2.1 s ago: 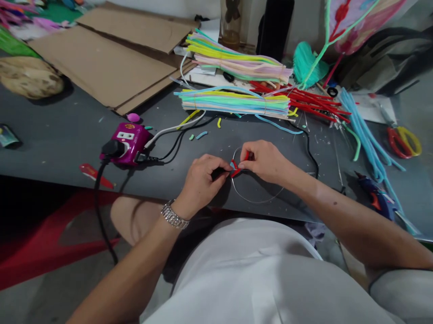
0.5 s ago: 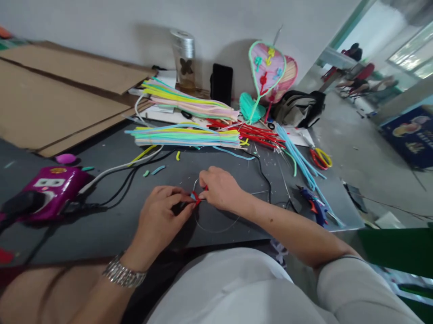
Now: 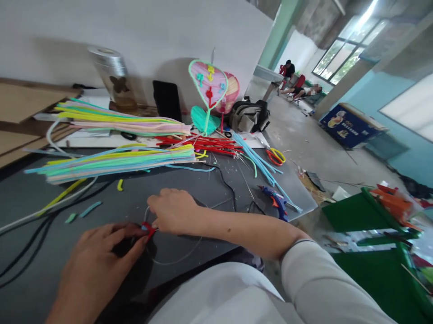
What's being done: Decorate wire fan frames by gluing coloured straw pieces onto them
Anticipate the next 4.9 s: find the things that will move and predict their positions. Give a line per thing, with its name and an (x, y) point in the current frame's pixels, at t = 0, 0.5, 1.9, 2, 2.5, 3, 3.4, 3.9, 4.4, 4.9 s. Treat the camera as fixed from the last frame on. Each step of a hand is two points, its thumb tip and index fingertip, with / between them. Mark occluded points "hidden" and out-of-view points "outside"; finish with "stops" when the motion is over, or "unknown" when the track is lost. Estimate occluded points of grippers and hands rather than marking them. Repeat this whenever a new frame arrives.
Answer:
wire fan frame: (175, 234) (180, 222) (177, 220) (177, 221) (177, 221) (177, 221) (177, 223) stops
short red fuzzy straw piece: (151, 230) (154, 222) (153, 223) (153, 223) (154, 223) (154, 223) (153, 225) (154, 225) (154, 224) (152, 227)
thin wooden stick: hidden hidden (109, 186) (108, 187) (106, 190) (112, 190) (123, 193) (140, 196) (137, 187) (134, 186)
left hand: (145, 235)/(146, 235) (144, 234)/(146, 235) (141, 231)/(145, 228) (142, 230)/(145, 229) (143, 230)/(144, 230) (141, 230)/(144, 230) (141, 230)/(146, 229) (142, 230)/(146, 229) (141, 231)/(146, 230) (140, 231)/(146, 223)
right hand: (151, 224)/(154, 210) (201, 161)/(199, 162) (129, 217)/(134, 212) (131, 216)/(135, 212) (133, 218)/(137, 213) (135, 219)/(140, 215) (133, 222)/(143, 219) (137, 222)/(147, 220) (136, 219)/(144, 216) (134, 217)/(144, 215)

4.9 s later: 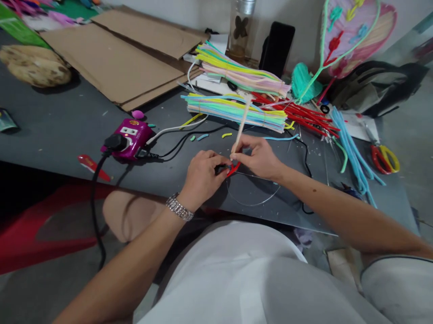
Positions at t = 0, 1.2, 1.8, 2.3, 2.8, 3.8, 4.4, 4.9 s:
short red fuzzy straw piece: (234, 169) (235, 164) (237, 162) (237, 163) (238, 163) stops
thin wooden stick: (241, 129) (265, 156) (263, 162) (266, 166) (264, 169) (244, 162) (249, 155) (247, 168)
left hand: (227, 168)/(231, 165) (227, 168)/(229, 168) (231, 169)/(233, 166) (235, 167)/(235, 167) stops
right hand: (233, 155)/(239, 157) (238, 167)/(238, 172) (238, 169)/(237, 175) (240, 169)/(238, 175) (240, 171)/(237, 174) (231, 172)/(229, 178) (234, 168)/(234, 175) (231, 173)/(229, 178)

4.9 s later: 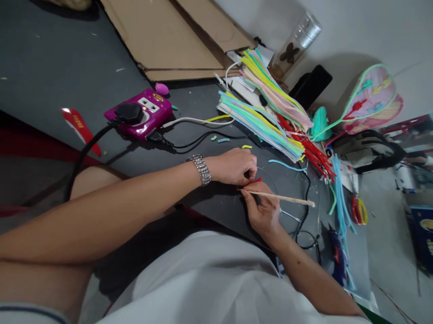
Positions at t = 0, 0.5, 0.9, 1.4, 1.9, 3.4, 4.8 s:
wire fan frame: (260, 200) (263, 199) (270, 206) (268, 208) (278, 224) (279, 224) hidden
short red fuzzy straw piece: (253, 182) (254, 181) (254, 190) (255, 190) (262, 212) (263, 213) hidden
thin wooden stick: (279, 197) (318, 193) (296, 175) (283, 178) stops
left hand: (247, 181)/(247, 183) (249, 182)/(249, 182) (259, 183)/(257, 177) (237, 192)/(234, 187) (246, 209)/(235, 213) (242, 211)/(233, 213) unknown
right hand: (246, 191)/(242, 195) (283, 192)/(276, 193) (295, 190)/(297, 186) (254, 193)/(252, 199) (252, 206)/(253, 204) (252, 205)/(250, 210) (361, 248)/(355, 245)

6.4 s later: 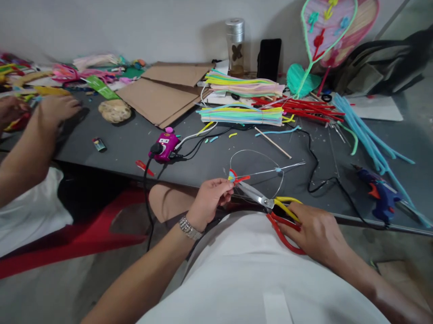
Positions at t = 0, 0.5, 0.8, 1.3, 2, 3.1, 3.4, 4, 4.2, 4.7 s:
short red fuzzy straw piece: (242, 179) (242, 179) (241, 177) (273, 166) (273, 166) (273, 166) (273, 166) (265, 166) (261, 162) (271, 154)
scissors with red and yellow handles: (272, 208) (270, 207) (269, 208) (273, 207) (309, 186) (390, 172) (420, 167) stops
left hand: (236, 185)/(232, 192) (236, 185)/(232, 192) (236, 185)/(233, 191) (235, 182)/(230, 191) (232, 179)/(230, 186) (229, 190)/(238, 180) (228, 191)/(240, 181) (229, 190)/(239, 181) (229, 191)/(238, 181) (224, 187)/(231, 179)
right hand: (278, 222)/(290, 221) (274, 219)/(286, 221) (272, 218)/(285, 221) (276, 218)/(288, 223) (308, 200)/(323, 205) unknown

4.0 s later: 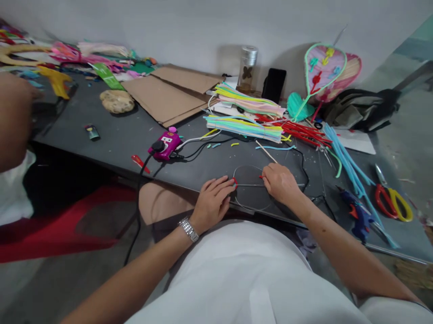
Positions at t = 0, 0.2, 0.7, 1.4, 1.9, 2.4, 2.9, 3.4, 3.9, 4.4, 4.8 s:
wire fan frame: (256, 185) (255, 184) (256, 184) (277, 181) (269, 170) (264, 170) (263, 173) (256, 171) (231, 166) (242, 159) (241, 162)
short red fuzzy straw piece: (262, 177) (260, 173) (269, 167) (269, 167) (269, 167) (269, 167) (269, 167) (269, 167) (264, 165) (263, 165) (268, 169)
left hand: (227, 197)/(237, 188) (227, 197)/(237, 188) (223, 193)/(231, 186) (221, 171)/(216, 177) (244, 110)/(270, 130) (269, 142)/(267, 146) (271, 151)/(266, 153) (258, 144)/(253, 149) (220, 142)/(223, 143) (229, 133)/(234, 131) (229, 131)/(233, 132)
right hand: (265, 176)/(265, 178) (262, 172)/(262, 175) (246, 204)/(250, 207) (296, 167)/(296, 176) (312, 140)/(314, 149) (282, 145)/(280, 144) (272, 148)/(273, 153) (275, 138)/(270, 146) (271, 169)/(268, 170) (271, 165)/(267, 167) (278, 158)/(274, 158)

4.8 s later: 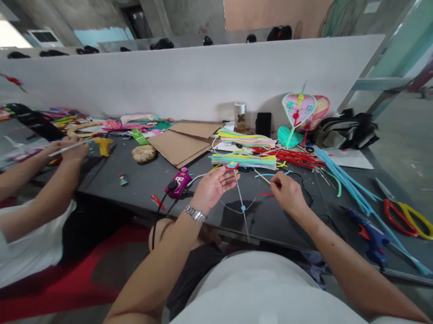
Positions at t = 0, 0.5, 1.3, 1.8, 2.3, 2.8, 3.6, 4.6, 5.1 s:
wire fan frame: (239, 192) (234, 191) (233, 195) (231, 196) (235, 197) (236, 195) stops
short red fuzzy straw piece: (267, 194) (268, 195) (246, 178) (221, 177) (223, 176) (227, 180) (230, 178) (233, 178) (234, 177)
left hand: (227, 167)/(230, 168) (220, 172)/(225, 172) (222, 174)/(225, 175) (222, 174)/(225, 176) (225, 174)/(226, 177) (224, 172)/(224, 177) (227, 174)/(227, 179) (230, 175)/(230, 180) (234, 179)/(231, 179)
right hand: (274, 183)/(271, 184) (273, 194)/(271, 196) (249, 179)/(246, 182) (226, 178)/(225, 182) (226, 177)/(227, 183) (235, 183)/(236, 183) (247, 179)/(238, 180) (246, 172)/(238, 170) (243, 174)/(239, 172)

